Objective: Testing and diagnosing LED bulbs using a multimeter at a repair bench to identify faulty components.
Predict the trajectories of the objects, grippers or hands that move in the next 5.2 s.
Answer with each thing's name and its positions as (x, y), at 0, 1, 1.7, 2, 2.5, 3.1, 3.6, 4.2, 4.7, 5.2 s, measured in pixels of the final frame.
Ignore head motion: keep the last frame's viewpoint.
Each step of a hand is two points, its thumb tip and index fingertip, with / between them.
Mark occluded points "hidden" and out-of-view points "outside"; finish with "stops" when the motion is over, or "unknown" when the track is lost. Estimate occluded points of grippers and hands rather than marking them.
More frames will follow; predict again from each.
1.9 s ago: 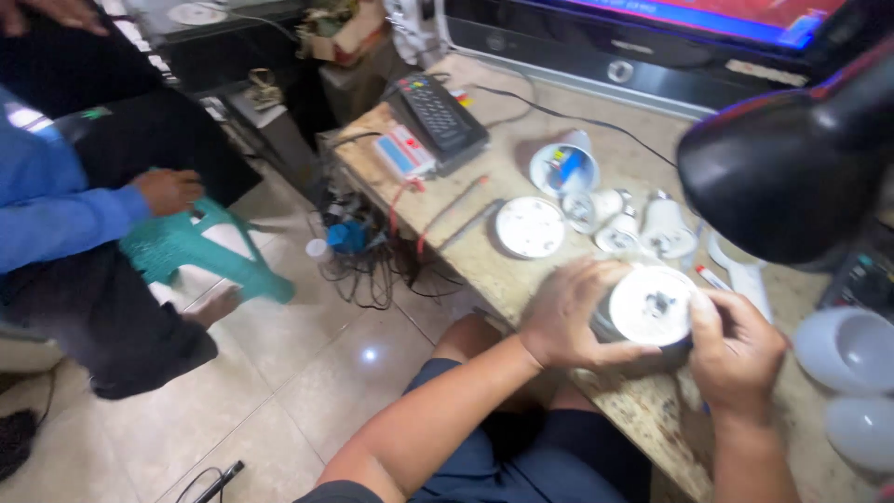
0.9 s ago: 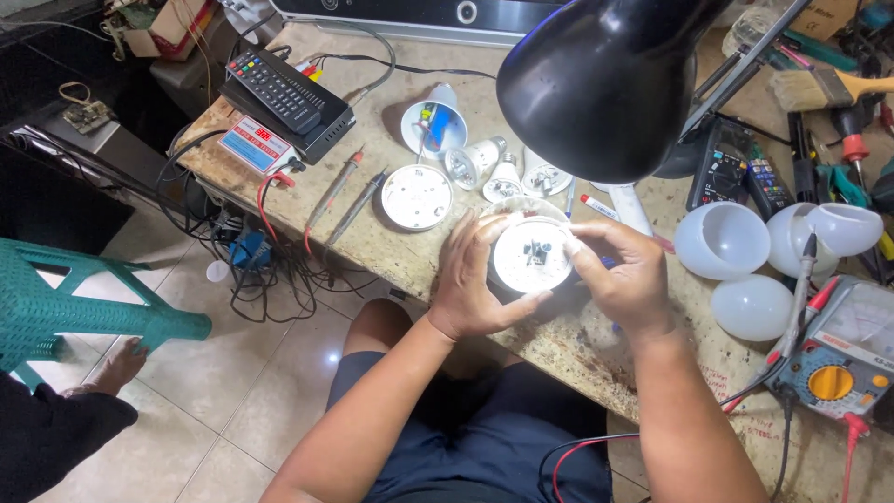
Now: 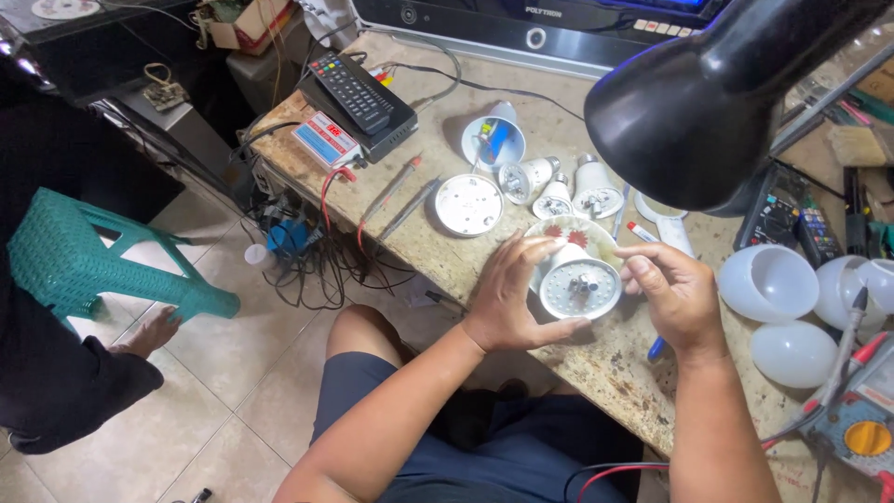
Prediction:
black power plug with cord: hidden hidden hidden hidden hidden hidden (318, 286) (311, 241) (311, 240) (319, 232)
left hand: (581, 325)/(562, 246) (554, 315)/(529, 249) (435, 381)/(454, 336) (428, 380)/(447, 354) (440, 383)/(435, 368) (406, 328)/(403, 320) (327, 273)/(316, 265) (289, 240)/(291, 247) (305, 253)/(304, 248) (327, 225)/(323, 225)
right hand: (634, 256)/(617, 251) (720, 228)/(667, 237) (769, 234)/(695, 237) (776, 232)/(705, 235) (747, 229)/(688, 237) (742, 228)/(687, 236) (739, 230)/(687, 237) (734, 230)/(691, 236) (726, 226)/(685, 235) (716, 224)/(677, 238)

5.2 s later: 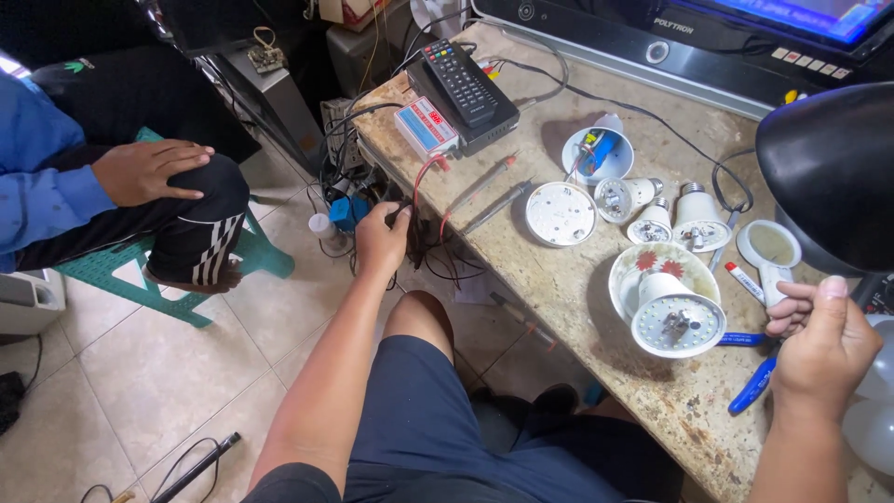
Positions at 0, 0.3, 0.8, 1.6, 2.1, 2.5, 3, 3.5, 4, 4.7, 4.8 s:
black power plug with cord: (397, 214) (394, 216) (321, 160) (396, 94) stops
left hand: (407, 208)/(400, 207) (402, 210)/(398, 212) (318, 174)/(313, 161) (387, 109)/(385, 96) (451, 146)/(437, 131) (584, 280)/(565, 241) (583, 257)/(565, 206) (570, 254)/(561, 194) (642, 366)/(640, 275) (650, 355)/(655, 280) (651, 355)/(655, 279)
right hand: (837, 281)/(782, 287) (842, 284)/(785, 289) (841, 280)/(783, 287) (834, 284)/(780, 290) (820, 291)/(776, 287) (867, 302)/outside (789, 291)/(841, 279) (773, 310)/(779, 290) (752, 313)/(748, 299) stops

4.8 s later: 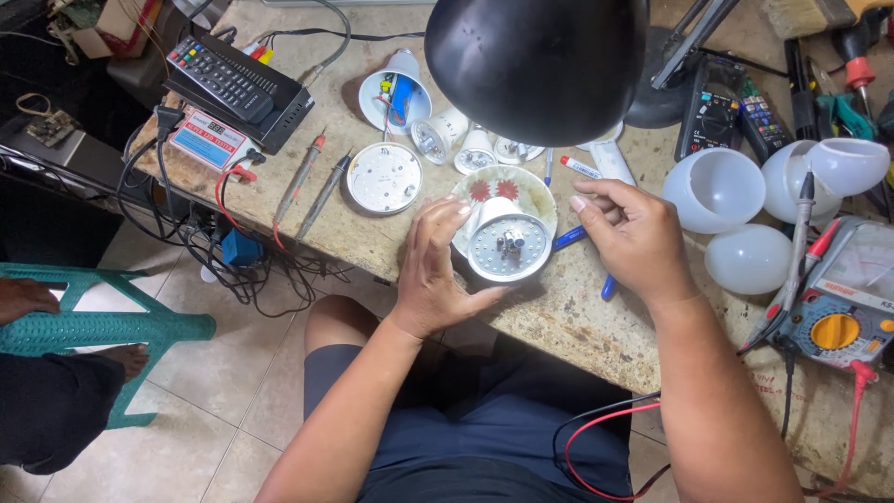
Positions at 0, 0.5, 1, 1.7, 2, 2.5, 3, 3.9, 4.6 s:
left hand: (511, 281)/(470, 213) (508, 281)/(470, 213) (504, 279)/(470, 215) (497, 276)/(469, 217) (494, 275)/(472, 216) (497, 279)/(475, 218) (496, 274)/(473, 216) (468, 283)/(442, 215) (435, 363)/(425, 351)

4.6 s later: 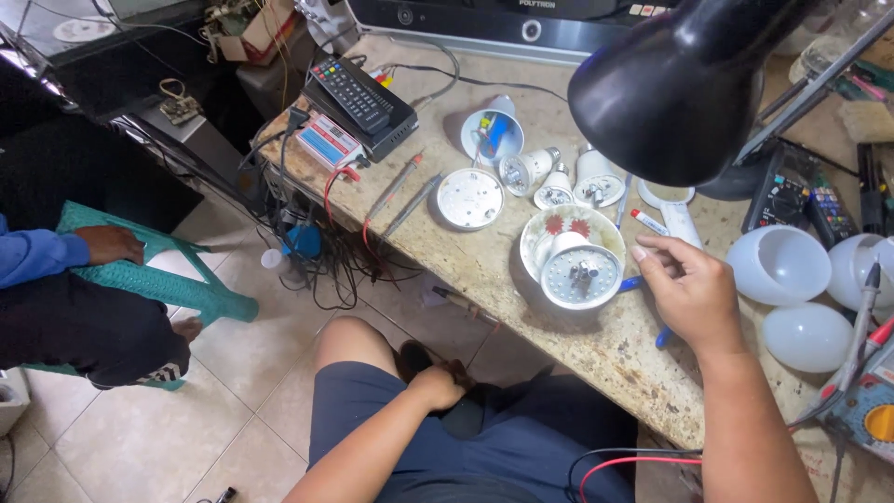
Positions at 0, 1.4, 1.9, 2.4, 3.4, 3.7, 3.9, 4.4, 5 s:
left hand: (466, 385)/(457, 373) (494, 376)/(490, 359) (505, 285)/(479, 259) (516, 247)/(488, 228) (518, 238)/(480, 215) (514, 234)/(477, 210) (514, 235)/(481, 212) (521, 240)/(493, 216) (513, 242)/(489, 214)
right hand: (640, 255)/(639, 241) (709, 252)/(775, 217) (705, 253)/(766, 220) (724, 256)/(774, 233) (708, 272)/(789, 246) (587, 352)/(621, 303) (432, 395)/(435, 337) (454, 341)/(466, 317) (455, 303)/(469, 280)

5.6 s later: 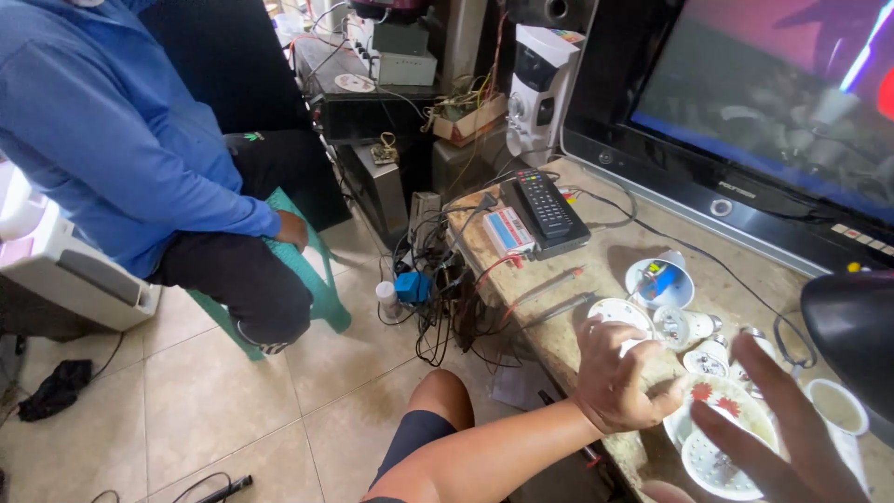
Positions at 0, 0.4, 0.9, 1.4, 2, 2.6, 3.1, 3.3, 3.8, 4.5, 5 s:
right hand: (676, 490)/(703, 384) (631, 492)/(627, 423) (712, 483)/(740, 404) (733, 477)/(727, 432) (691, 428)/(707, 396) (687, 422)/(700, 388) (681, 426)/(685, 387) (680, 421)/(683, 387) (677, 425)/(681, 390) (676, 427)/(680, 390) (657, 471)/(646, 423)

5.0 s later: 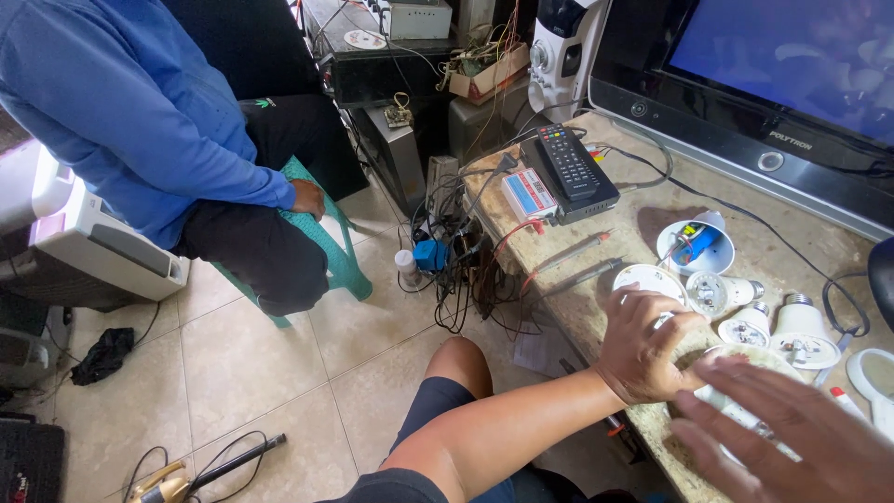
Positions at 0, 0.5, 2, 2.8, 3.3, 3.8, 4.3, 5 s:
thin silver solder wire: hidden hidden (516, 420) (603, 435) (691, 449) hidden hidden (674, 325)
left hand: (715, 356)/(701, 320) (658, 384)/(648, 358) (429, 364)/(451, 364) (619, 450)/(607, 467) (649, 439)/(653, 443) (637, 337)/(631, 340) (623, 307)/(626, 313) (641, 316)/(639, 323)

